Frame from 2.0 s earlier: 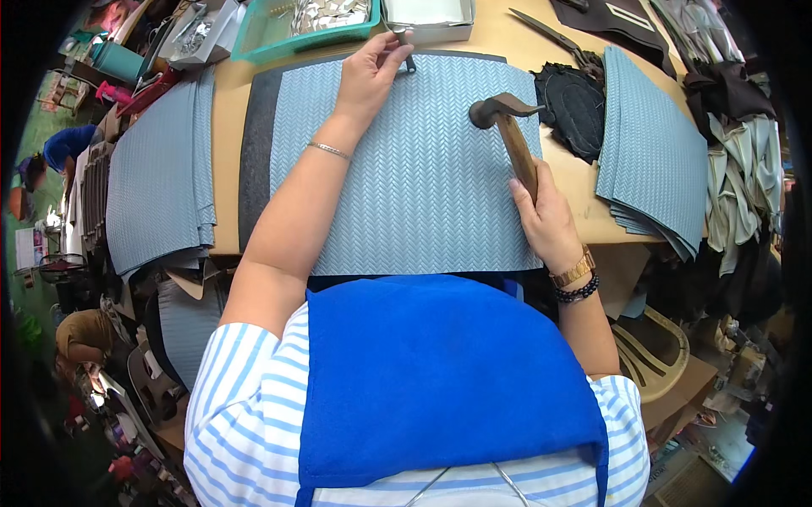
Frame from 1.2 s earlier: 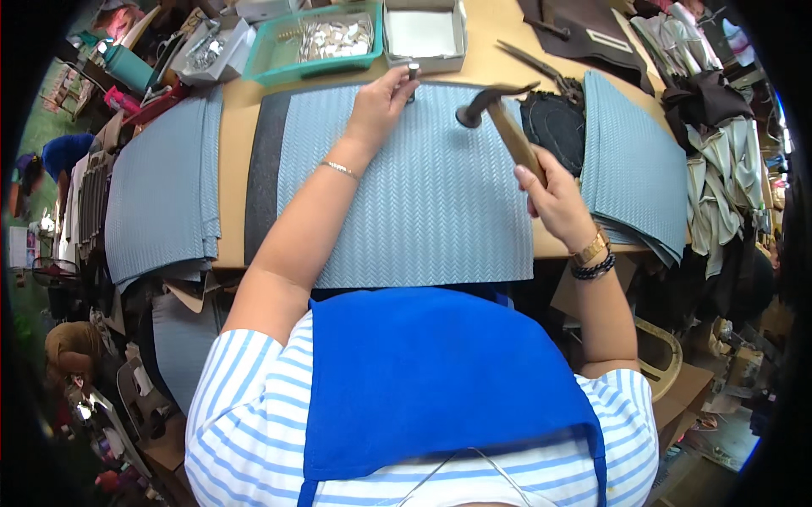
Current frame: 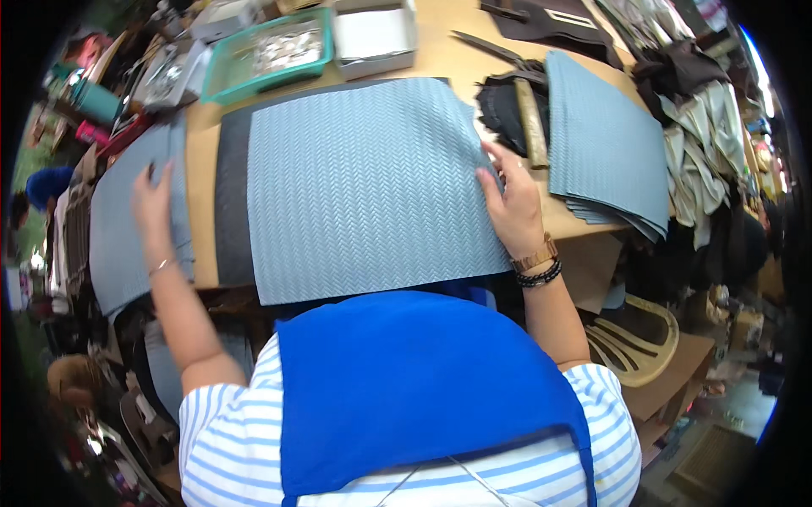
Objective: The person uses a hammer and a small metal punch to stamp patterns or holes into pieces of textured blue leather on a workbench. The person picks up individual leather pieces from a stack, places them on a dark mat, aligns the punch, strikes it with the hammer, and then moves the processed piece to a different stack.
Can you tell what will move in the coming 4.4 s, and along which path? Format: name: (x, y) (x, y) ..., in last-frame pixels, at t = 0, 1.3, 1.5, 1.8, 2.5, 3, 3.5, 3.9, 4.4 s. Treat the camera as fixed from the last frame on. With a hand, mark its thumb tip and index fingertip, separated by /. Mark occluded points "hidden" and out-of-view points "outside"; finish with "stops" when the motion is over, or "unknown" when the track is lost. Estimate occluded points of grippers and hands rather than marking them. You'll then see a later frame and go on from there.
wooden-handled hammer: (529, 114) (544, 109) (489, 130) (450, 159) (450, 155) (413, 21) (528, 111) stops
small metal punch: (151, 171) (432, 113) (349, 78) (343, 88) (352, 88) (354, 85) (264, 77) (143, 213) (169, 184)
textured blue leather sheet: (374, 188) (596, 132) (596, 132) (596, 132) (596, 132) (596, 132) (596, 132) hidden hidden
textured blue leather sheet: (127, 226) (127, 226) (127, 226) (127, 226) (127, 226) (127, 226) (127, 226) (467, 147) (599, 128)
left hand: (168, 164)/(150, 165) (439, 127)/(444, 120) (347, 78)/(348, 63) (344, 85)/(341, 69) (356, 88)/(354, 75) (360, 87)/(356, 76) (274, 72)/(278, 74) (161, 202)/(140, 205) (180, 188)/(176, 187)
right hand: (483, 172)/(487, 145) (524, 130)/(534, 122) (483, 168)/(484, 162) (457, 193)/(464, 179) (461, 186)/(466, 172) (416, 58)/(417, 33) (499, 149)/(511, 128) (592, 118)/(607, 99) (595, 139)/(618, 130)

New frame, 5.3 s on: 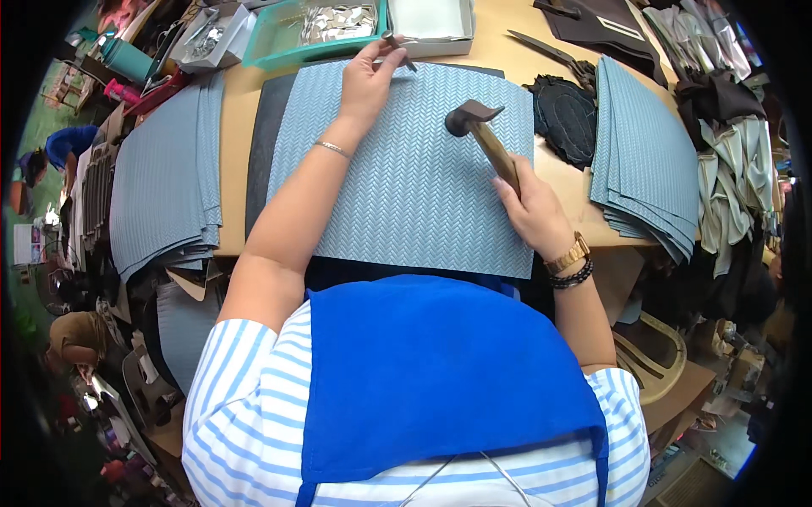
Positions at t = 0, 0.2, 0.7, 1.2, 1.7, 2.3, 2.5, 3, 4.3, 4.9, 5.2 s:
wooden-handled hammer: (492, 147) (497, 143) (496, 143) (603, 2) (580, 100) (579, 110) (579, 113) (579, 119) (501, 137) (524, 34) (445, 48)
small metal punch: (400, 52) (412, 56) (417, 57) (424, 55) (359, 36) (171, 175) (173, 157) (456, 131) (399, 64) (402, 67) (403, 71)
textured blue leather sheet: (403, 167) (403, 167) (403, 167) (403, 167) (403, 167) (547, 138) (648, 169) (650, 145) stops
textured blue leather sheet: (159, 175) (159, 175) (159, 175) (159, 175) (159, 175) (159, 175) (159, 175) (373, 176) (405, 172) stops
left hand: (406, 52)/(407, 39) (413, 57)/(411, 42) (423, 57)/(413, 44) (430, 59)/(423, 49) (371, 33)/(375, 40) (191, 168)/(170, 169) (186, 157)/(176, 160) (474, 146)/(472, 144) (409, 67)/(400, 54) (407, 72)/(402, 60) (412, 73)/(402, 63)
right hand: (505, 175)/(511, 153) (502, 179)/(507, 158) (503, 178)/(507, 159) (567, 27)/(562, 11) (580, 116)/(597, 103) (648, 133)/(660, 112) (679, 176)/(699, 161) (572, 132)/(590, 118) (506, 169)/(512, 149) (532, 81)/(530, 68) (461, 90)/(469, 79)

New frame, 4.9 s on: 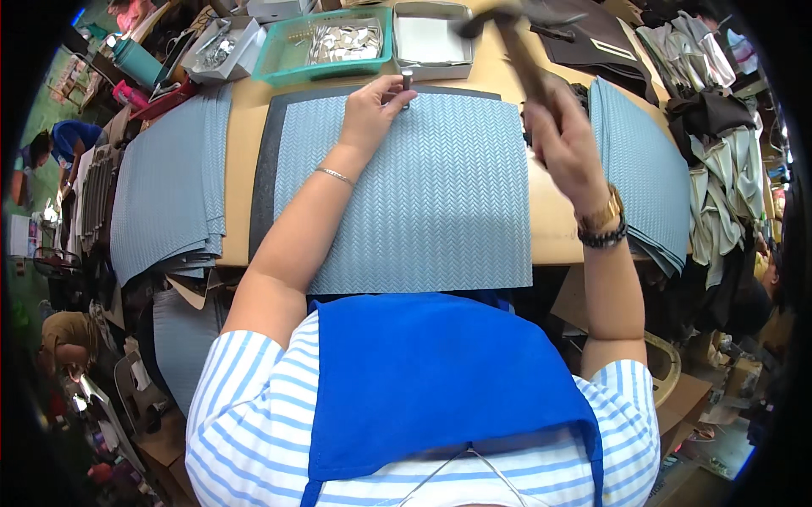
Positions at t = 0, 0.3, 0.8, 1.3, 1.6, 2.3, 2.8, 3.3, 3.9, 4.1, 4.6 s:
wooden-handled hammer: (523, 61) (448, 73) (572, 143) (572, 143) (572, 143) (587, 139) (500, 158) (499, 161) (449, 76) (551, 102) hidden
small metal punch: (406, 89) (407, 92) (293, 59) (181, 174) (172, 178) (485, 122) (390, 85) (395, 87) (396, 90) (343, 71) (170, 178)
textured blue leather sheet: (406, 190) (406, 190) (411, 191) (612, 164) (633, 164) (643, 168) stops
textured blue leather sheet: (160, 186) (160, 186) (160, 186) (160, 186) (160, 186) (160, 186) (160, 186) (160, 186) (160, 186) (160, 186) (475, 178)
left hand: (411, 93)/(406, 82) (416, 95)/(407, 84) (306, 54)/(311, 59) (200, 170)/(180, 168) (182, 175)/(175, 176) (487, 136)/(493, 137) (394, 87)/(391, 75) (400, 90)/(398, 80) (402, 93)/(395, 86) (353, 67)/(358, 72) (191, 172)/(166, 171)
right hand: (528, 106)/(527, 94) (463, 114)/(470, 103) (517, 195)/(532, 176) (683, 173)/(709, 161) (632, 181)/(654, 177) (572, 160)/(575, 149) (500, 193)/(505, 179) (501, 191)/(508, 175) (466, 117)/(471, 104) (551, 126)/(560, 112) (576, 157)/(594, 127)

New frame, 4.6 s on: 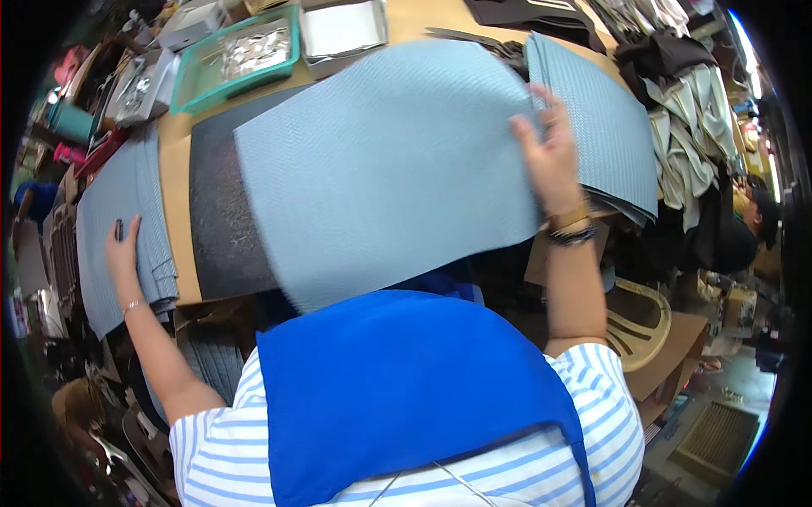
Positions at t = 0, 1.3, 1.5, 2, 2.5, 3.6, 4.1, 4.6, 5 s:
wooden-handled hammer: hidden (450, 119) (425, 144) (425, 144) (438, 127) (426, 146) (431, 147) stops
small metal punch: (119, 229) (292, 74) (308, 70) (200, 158) (195, 215) (283, 93) (264, 89) (271, 91) (282, 83)
textured blue leather sheet: (393, 171) (590, 122) stops
textured blue leather sheet: (108, 238) (108, 238) (108, 238) (327, 188) stops
left hand: (137, 218)/(115, 223) (296, 72)/(293, 56) (310, 71)/(308, 58) (215, 162)/(197, 167) (212, 221)/(201, 223) (295, 97)/(285, 96) (282, 92)/(271, 91) (284, 92)/(273, 90) (283, 81)/(286, 73)
right hand: (515, 122)/(532, 86) (445, 160)/(448, 146) (427, 179)/(435, 166) (428, 178)/(434, 164) (437, 167)/(444, 160) (424, 176)/(432, 161) stops

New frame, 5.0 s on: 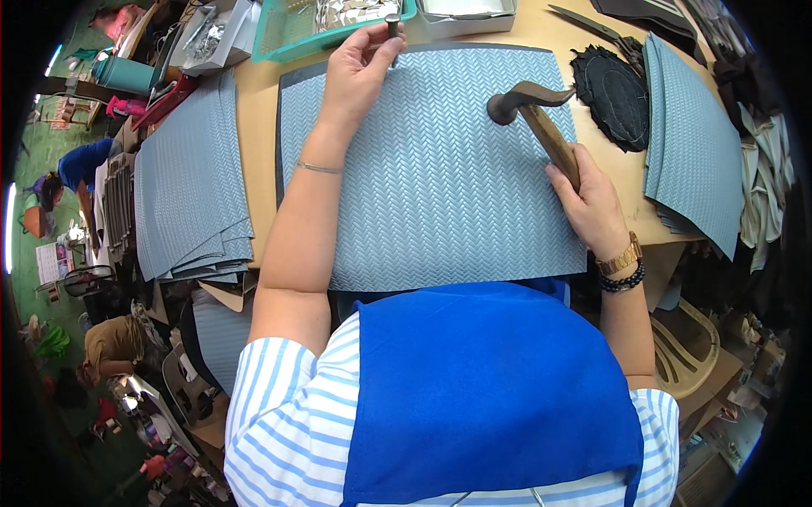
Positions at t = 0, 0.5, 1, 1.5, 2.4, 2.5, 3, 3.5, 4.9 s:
wooden-handled hammer: (546, 132) (545, 132) (545, 132) (542, 126) (609, 66) (621, 85) (610, 93) (599, 101) (545, 118)
small metal punch: (393, 41) (410, 44) (408, 49) (409, 50) (382, 36) (366, 33) (191, 148) (187, 179) (406, 36)
textured blue leather sheet: (434, 165) (434, 165) (434, 165) (434, 165) (434, 165) (434, 165) (594, 135) (697, 138) (702, 144)
textured blue leather sheet: (187, 175) (187, 175) (187, 175) (187, 175) (187, 175) (187, 175) (187, 175) (171, 190) (437, 163)
left hand: (395, 39)/(397, 30) (416, 44)/(407, 35) (420, 51)/(408, 39) (420, 50)/(406, 46) (389, 31)/(390, 33) (372, 27)/(380, 29) (211, 138)/(194, 139) (198, 175)/(188, 174) (410, 33)/(401, 24)
right hand: (552, 168)/(559, 154) (552, 169)/(560, 154) (552, 167)/(559, 154) (551, 167)/(558, 154) (612, 99)/(622, 83) (618, 112)/(634, 93) (706, 133)/(714, 108) (695, 151)/(717, 141) (550, 161)/(555, 152)

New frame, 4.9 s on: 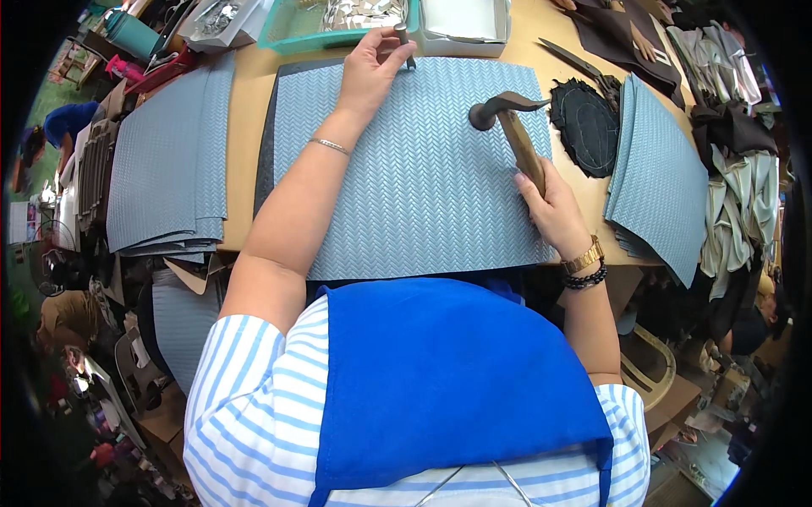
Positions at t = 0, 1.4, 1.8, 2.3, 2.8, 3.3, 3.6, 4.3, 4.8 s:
wooden-handled hammer: (519, 141) (565, 78) (602, 140) (602, 140) (602, 131) (601, 140) (530, 146) stops
small metal punch: (406, 48) (396, 45) (261, 93) (171, 153) (263, 101) (446, 54) (387, 36) (405, 50) (415, 58)
textured blue leather sheet: (412, 167) (412, 167) (433, 167) (662, 178) stops
textured blue leather sheet: (160, 162) (160, 162) (160, 162) (160, 162) (320, 168) (415, 175) stops
left hand: (410, 46)/(404, 36) (404, 41)/(400, 40) (242, 52)/(241, 52) (186, 149)/(169, 150) (426, 124)/(421, 124) (455, 62)/(457, 54) (388, 44)/(389, 39) (408, 49)/(407, 36) (419, 56)/(417, 44)
right hand: (519, 178)/(524, 171) (565, 108)/(572, 96) (553, 166)/(571, 135) (652, 196)/(674, 190) (588, 156)/(612, 139) (587, 165)/(582, 151) (526, 184)/(531, 170) stops

